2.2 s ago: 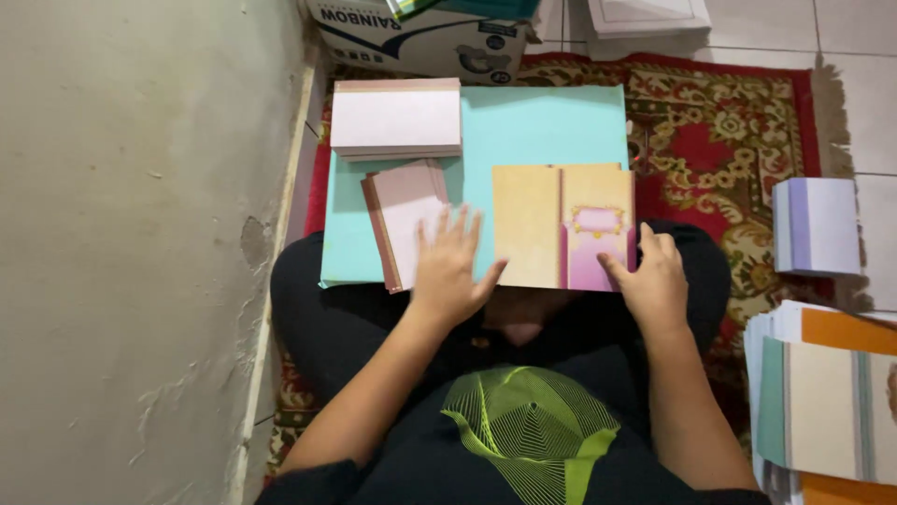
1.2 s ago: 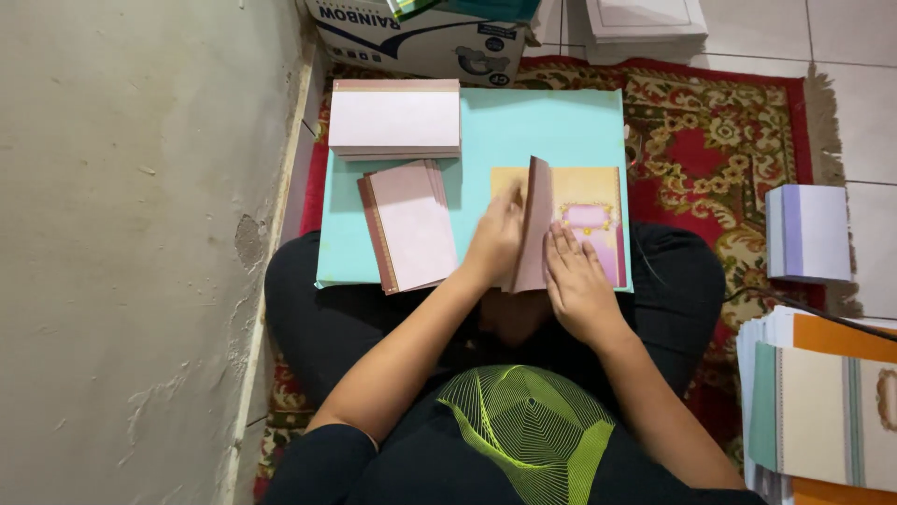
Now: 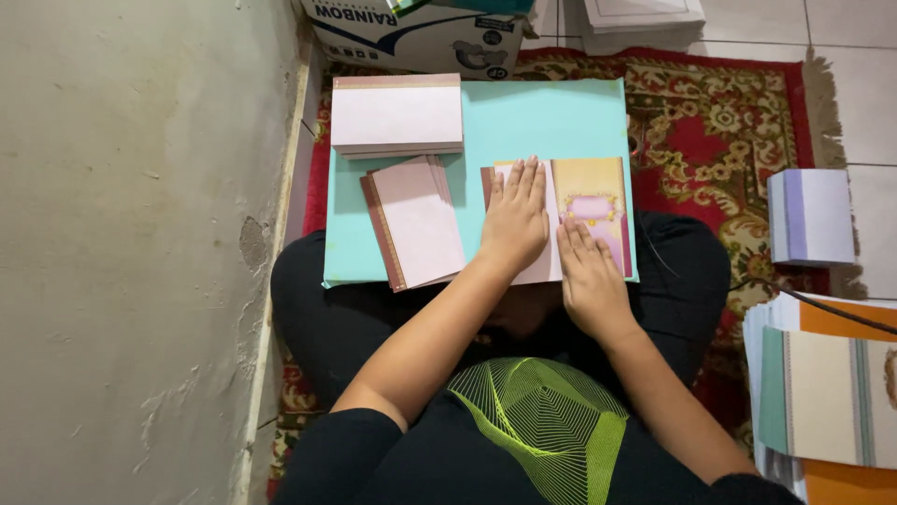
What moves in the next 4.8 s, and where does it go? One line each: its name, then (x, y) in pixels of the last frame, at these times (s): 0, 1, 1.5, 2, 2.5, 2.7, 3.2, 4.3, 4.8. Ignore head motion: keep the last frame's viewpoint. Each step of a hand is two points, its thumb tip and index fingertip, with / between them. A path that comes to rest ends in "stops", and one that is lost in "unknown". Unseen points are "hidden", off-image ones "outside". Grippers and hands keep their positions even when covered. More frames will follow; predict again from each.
yellow and pink invitation card: (523, 224) (520, 248) (416, 219) stops
yellow and pink invitation card: (583, 213) (583, 213) (563, 222) (571, 219) (536, 215) (534, 220) (522, 230) (515, 227) (483, 251)
left hand: (541, 209)/(542, 168) (522, 303)/(553, 281) (435, 281)/(449, 247) (564, 251)/(560, 206) (542, 242)/(546, 214) (516, 205)/(525, 179) (538, 196)/(541, 163) (539, 207)/(535, 169) (515, 291)/(534, 256)
right hand: (567, 272)/(559, 230) (576, 246)/(573, 217) (595, 249)/(642, 216) (614, 241)/(630, 215) (553, 271)/(553, 233) (549, 275)/(548, 235) (567, 284)/(550, 243) (550, 207)/(544, 172) (596, 175)/(578, 163)

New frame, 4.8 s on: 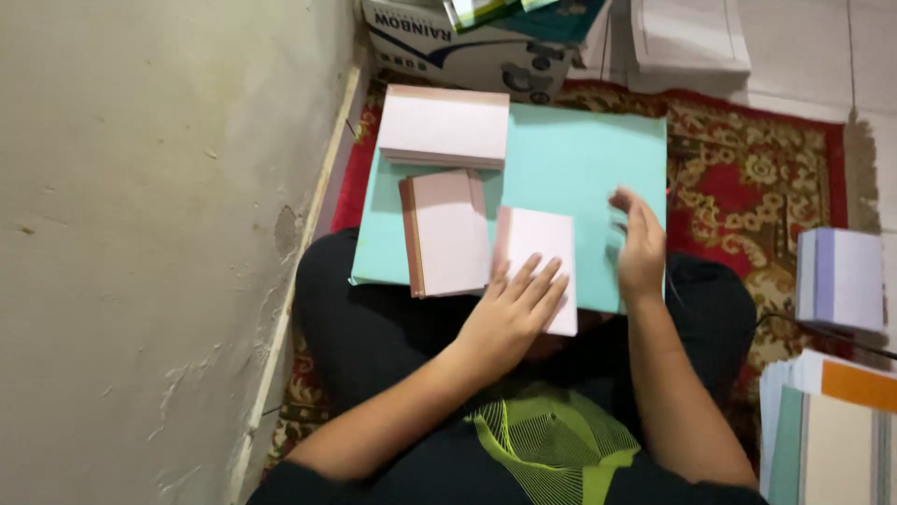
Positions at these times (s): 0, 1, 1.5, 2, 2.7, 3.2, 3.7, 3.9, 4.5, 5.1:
small pile of folded pink cards: (444, 234) (382, 224) (457, 223) (433, 177) (468, 108) (460, 119) hidden hidden hidden hidden
thick stack of folded pink cards: (444, 128) (444, 128) (444, 128) (444, 128) (444, 128) (444, 128) (451, 122) (440, 119) (449, 153) (482, 193)
left hand: (545, 310)/(570, 277) (353, 244)/(337, 223) (433, 241)/(426, 232) (422, 198)/(408, 181) (358, 108)/(354, 104) (395, 130)/(390, 117) (390, 108)/(386, 119) (368, 86)/(378, 113) (421, 179)/(393, 149) (471, 228)/(444, 179)
right hand: (638, 205)/(620, 191) (405, 233)/(427, 185) (467, 244)/(464, 221) (490, 210)/(495, 192) (509, 125)/(515, 115) (486, 135)/(522, 113) (512, 128)/(522, 126) (504, 107)/(515, 114) (488, 166)/(503, 125) (488, 227)/(511, 150)

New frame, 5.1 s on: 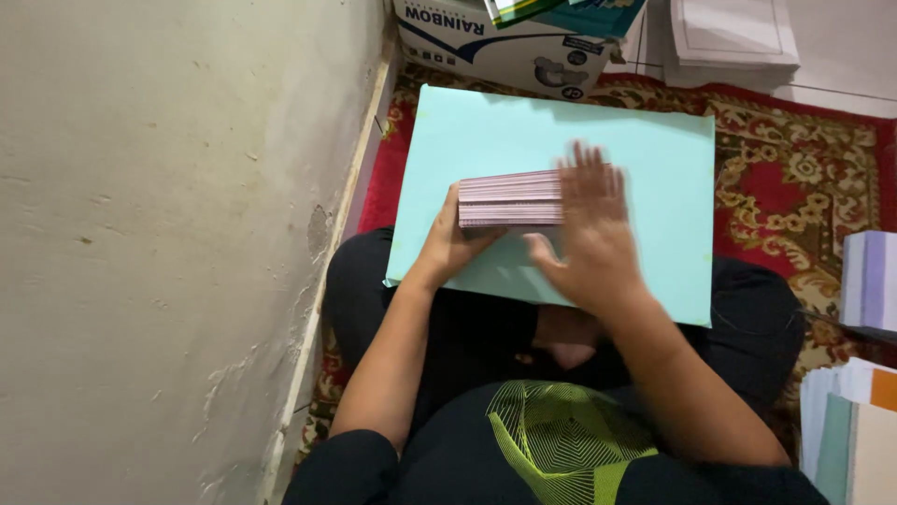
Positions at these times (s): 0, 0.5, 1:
thick stack of folded pink cards: (530, 201) (522, 204) (588, 201)
left hand: (511, 234)/(482, 183) (511, 229)/(484, 195) (552, 236)/(519, 196)
right hand: (531, 234)/(561, 157) (531, 232)/(537, 197) (547, 234)/(556, 235)

